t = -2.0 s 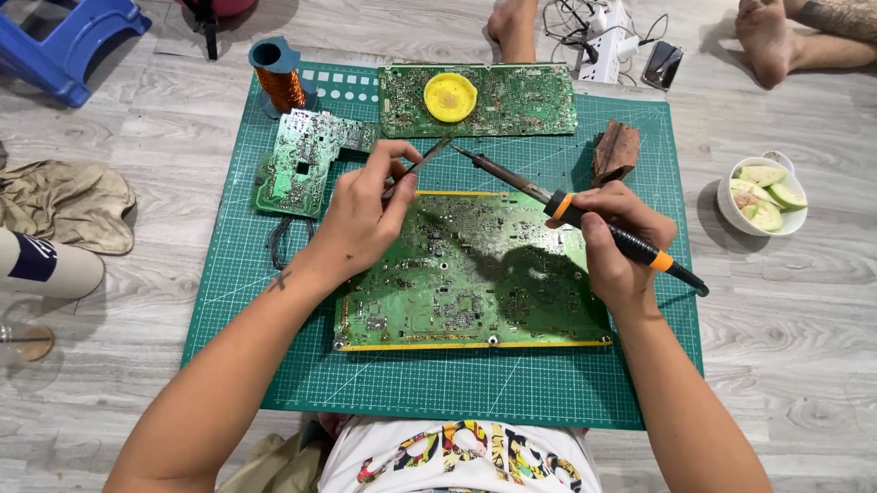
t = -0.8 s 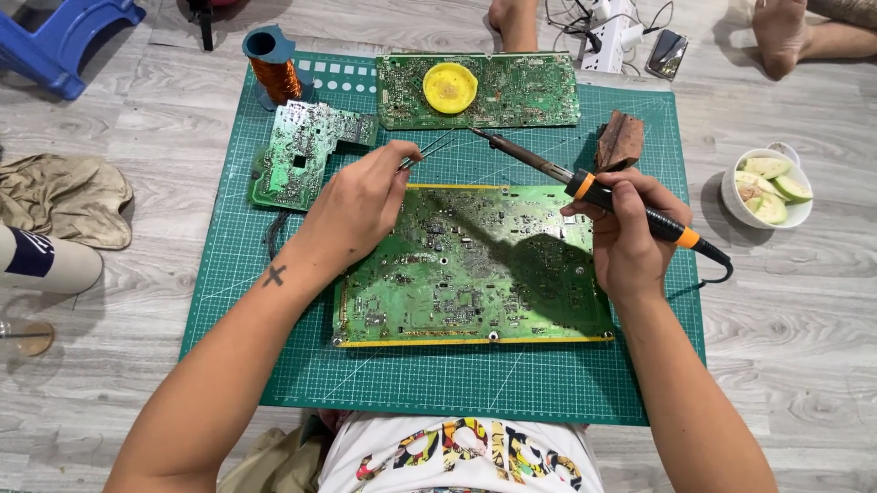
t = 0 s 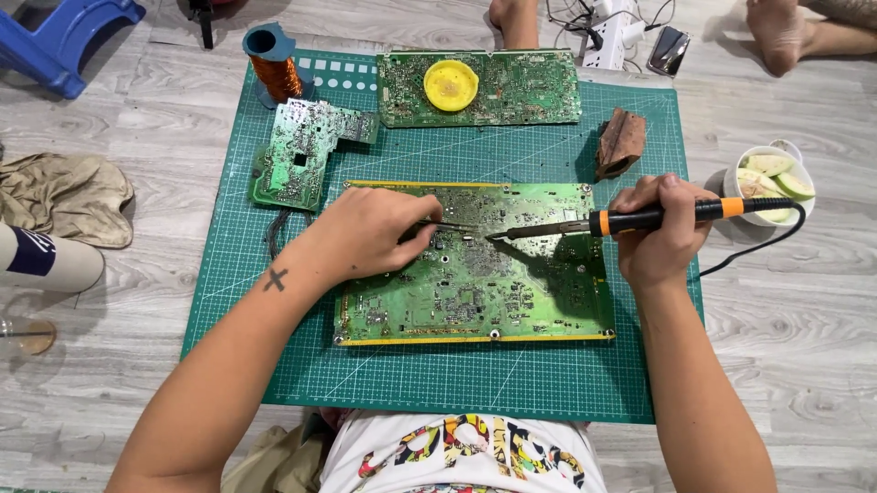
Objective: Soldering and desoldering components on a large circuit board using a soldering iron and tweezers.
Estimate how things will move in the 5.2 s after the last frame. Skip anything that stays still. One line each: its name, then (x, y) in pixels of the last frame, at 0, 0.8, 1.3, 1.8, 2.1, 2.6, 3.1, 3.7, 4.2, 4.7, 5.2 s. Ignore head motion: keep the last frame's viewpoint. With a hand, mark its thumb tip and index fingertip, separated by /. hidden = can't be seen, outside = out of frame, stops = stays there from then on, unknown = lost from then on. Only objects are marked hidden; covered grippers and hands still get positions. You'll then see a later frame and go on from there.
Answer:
black and orange soldering iron: (619, 220) (614, 220) (610, 224) (612, 224) (611, 222) (601, 223) (607, 220) (605, 222) (622, 209) (606, 173) (614, 181)
dark metal tweezers: (441, 225) (440, 237) (438, 240) (435, 237) (437, 235) (437, 234) (437, 234) (436, 233) (434, 234) (438, 230) (446, 201)
left hand: (418, 210)/(429, 197) (427, 233)/(440, 224) (427, 233)/(426, 233) (421, 231)/(417, 230) (420, 228)/(425, 225) (419, 228)/(425, 223) (420, 229)/(423, 228) (417, 228)/(423, 225) (416, 237)/(424, 226) (420, 232)/(428, 222) (432, 205)/(436, 195)
right hand: (658, 174)/(633, 202) (659, 167)/(637, 207) (653, 173)/(635, 209) (657, 173)/(639, 208) (653, 171)/(634, 207) (642, 177)/(623, 211) (647, 176)/(628, 212) (644, 176)/(629, 213) (670, 173)/(621, 188) (599, 172)/(598, 165) (626, 159)/(608, 167)

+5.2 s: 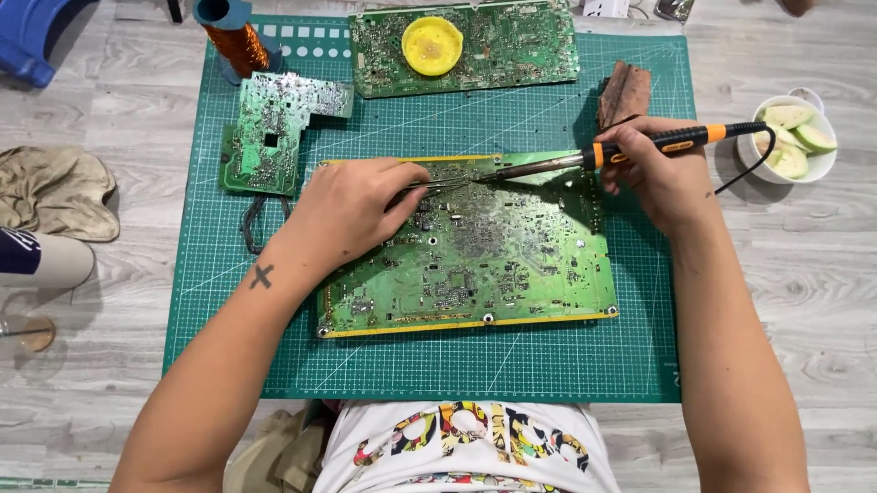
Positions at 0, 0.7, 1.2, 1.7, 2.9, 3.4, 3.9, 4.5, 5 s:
dark metal tweezers: (430, 185) (433, 188) (433, 189) (430, 191) (430, 191) (431, 189) (433, 187) (431, 184) (419, 164)
left hand: (415, 189)/(419, 179) (420, 191)/(424, 181) (418, 192)/(424, 182) (418, 193)/(424, 183) (418, 192)/(422, 183) (419, 190)/(424, 184) (422, 187)/(426, 182) (416, 184)/(423, 172) (405, 169)/(418, 155)
right hand: (623, 129)/(604, 138) (625, 129)/(601, 136) (622, 130)/(601, 136) (621, 131)/(600, 137) (618, 132)/(597, 138) (609, 136)/(591, 143) (606, 140)/(589, 145) (621, 136)/(597, 140) (620, 140)/(595, 133)

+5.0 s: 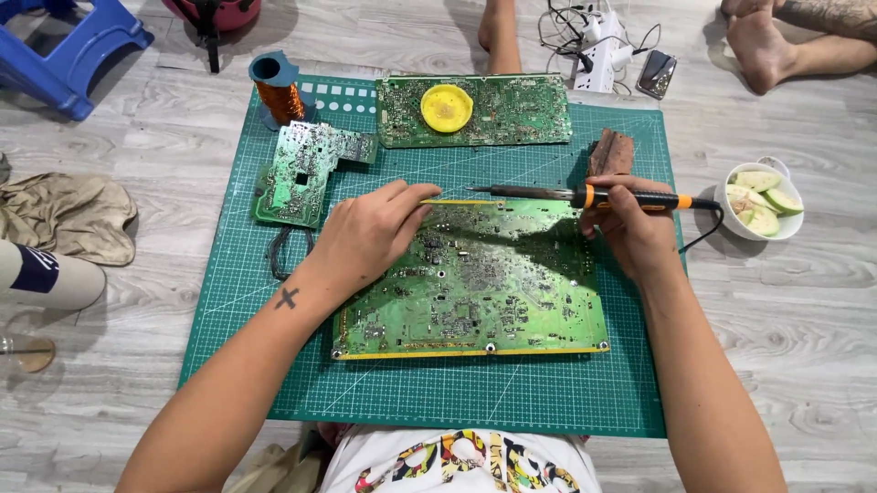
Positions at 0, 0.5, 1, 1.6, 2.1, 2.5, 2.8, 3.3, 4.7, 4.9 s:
black and orange soldering iron: (599, 197) (597, 200) (585, 207) (580, 198) (590, 193) (573, 202) (586, 198) (581, 199) (576, 197) (570, 202)
dark metal tweezers: (436, 196) (431, 195) (429, 184) (426, 181) (430, 181) (434, 191) (424, 175) (427, 185) (425, 178) (425, 176)
left hand: (423, 200)/(435, 188) (419, 200)/(431, 186) (415, 193)/(426, 180) (413, 188)/(424, 176) (416, 192)/(424, 180) (419, 197)/(433, 186) (411, 188)/(420, 174) (413, 191)/(426, 178) (411, 191)/(418, 174) (411, 190)/(417, 176)
right hand: (613, 184)/(590, 177) (611, 189)/(591, 176) (592, 205)/(580, 186) (583, 198)/(578, 175) (594, 194)/(591, 160) (582, 203)/(568, 183) (597, 197)/(582, 177) (587, 198)/(578, 177) (577, 199)/(569, 178) (572, 204)/(565, 181)

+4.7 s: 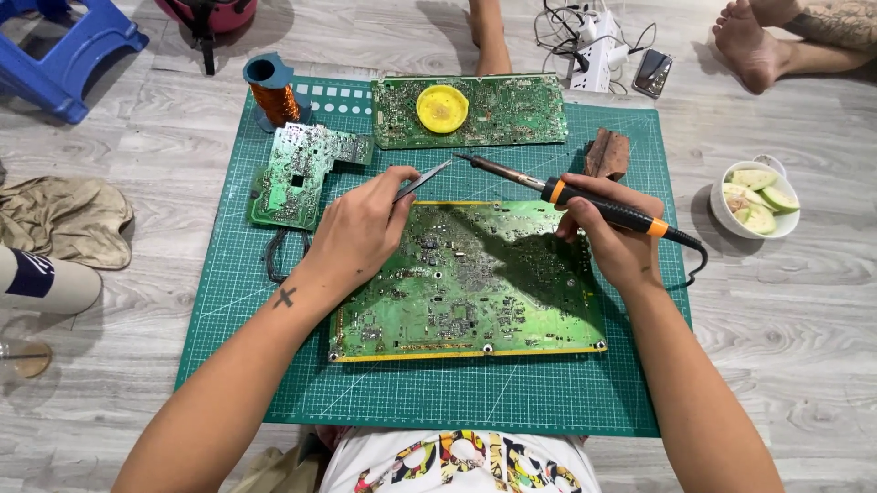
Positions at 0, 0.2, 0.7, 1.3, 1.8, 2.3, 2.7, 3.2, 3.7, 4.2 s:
black and orange soldering iron: (571, 197) (566, 202) (552, 217) (520, 244) (509, 256) (586, 193) (617, 216) (612, 219) stops
dark metal tweezers: (421, 179) (420, 177) (421, 183) (417, 191) (409, 178) (401, 203) (435, 244) (436, 241) stops
left hand: (406, 192)/(413, 175) (407, 191)/(412, 177) (411, 192)/(418, 179) (415, 196)/(415, 186) (401, 188)/(397, 186) (404, 193)/(403, 212) (429, 245)/(425, 237) (425, 243)/(421, 235) (434, 242)/(426, 230) (427, 238)/(419, 231)
right hand: (573, 198)/(564, 178) (568, 204)/(561, 181) (548, 223)/(545, 195) (516, 255)/(507, 229) (505, 261)/(493, 239) (583, 200)/(574, 171) (603, 198)/(600, 202) (596, 197)/(593, 215) stops

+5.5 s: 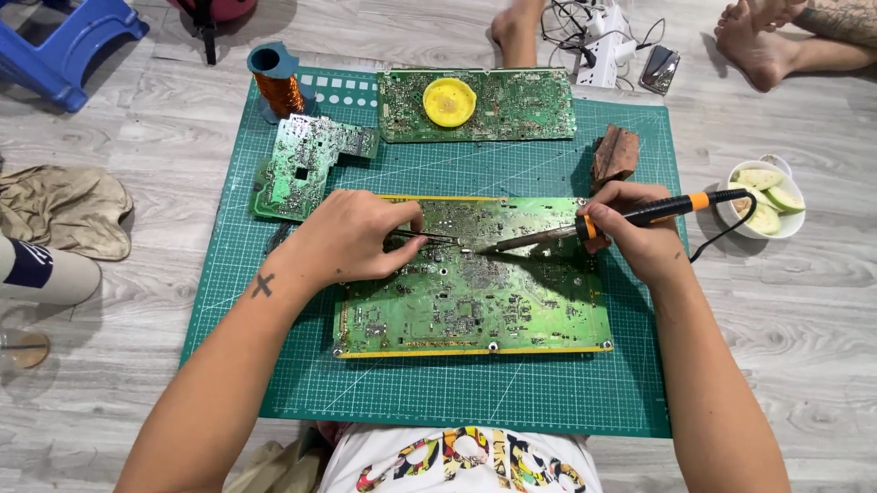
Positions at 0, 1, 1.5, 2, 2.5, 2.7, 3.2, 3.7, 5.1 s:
right hand: (591, 202)/(583, 213) (582, 211)/(573, 216) (577, 215)/(570, 218) (577, 212)/(571, 214) (585, 212)/(577, 215) (584, 211)/(576, 215) (583, 212)/(575, 215) (588, 206)/(581, 213) (604, 196)/(594, 211)

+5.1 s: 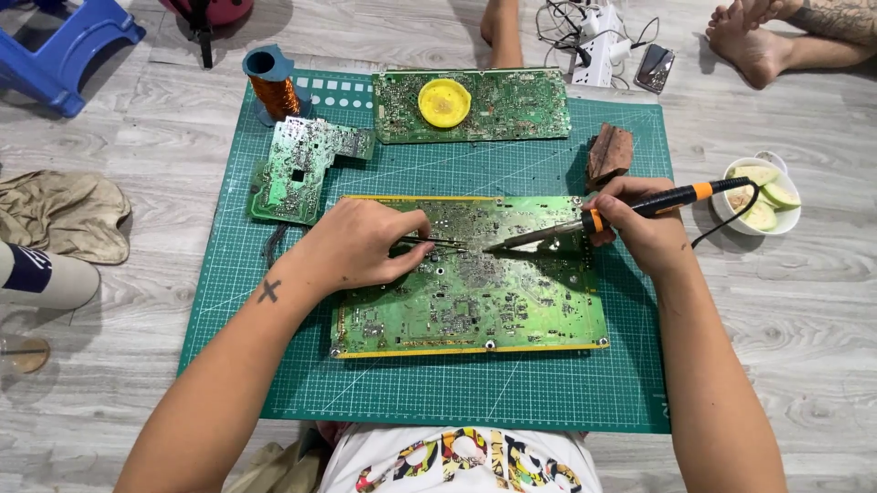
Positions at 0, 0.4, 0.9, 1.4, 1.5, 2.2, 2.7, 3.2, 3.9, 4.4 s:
black and orange soldering iron: (608, 218) (610, 210) (615, 207) (619, 208) (624, 211) (629, 209) (633, 210) (643, 210) (645, 211) (623, 215)
dark metal tweezers: (429, 240) (433, 239) (451, 238) (451, 239) (449, 240) (452, 241) (453, 240) (454, 241) (455, 243) (425, 221)
left hand: (422, 241)/(419, 236) (427, 240)/(424, 235) (436, 231)/(436, 227) (437, 235)/(439, 228) (437, 236)/(437, 229) (437, 240)/(439, 230) (437, 241)/(436, 233) (437, 243)/(437, 235) (439, 244)/(437, 236) (407, 216)/(401, 219)
right hand: (598, 193)/(589, 208) (601, 191)/(591, 204) (608, 188)/(597, 204) (612, 191)/(602, 206) (614, 189)/(605, 206) (622, 187)/(614, 208) (625, 186)/(614, 206) (638, 186)/(628, 206) (640, 187)/(630, 206) (624, 200)/(602, 208)

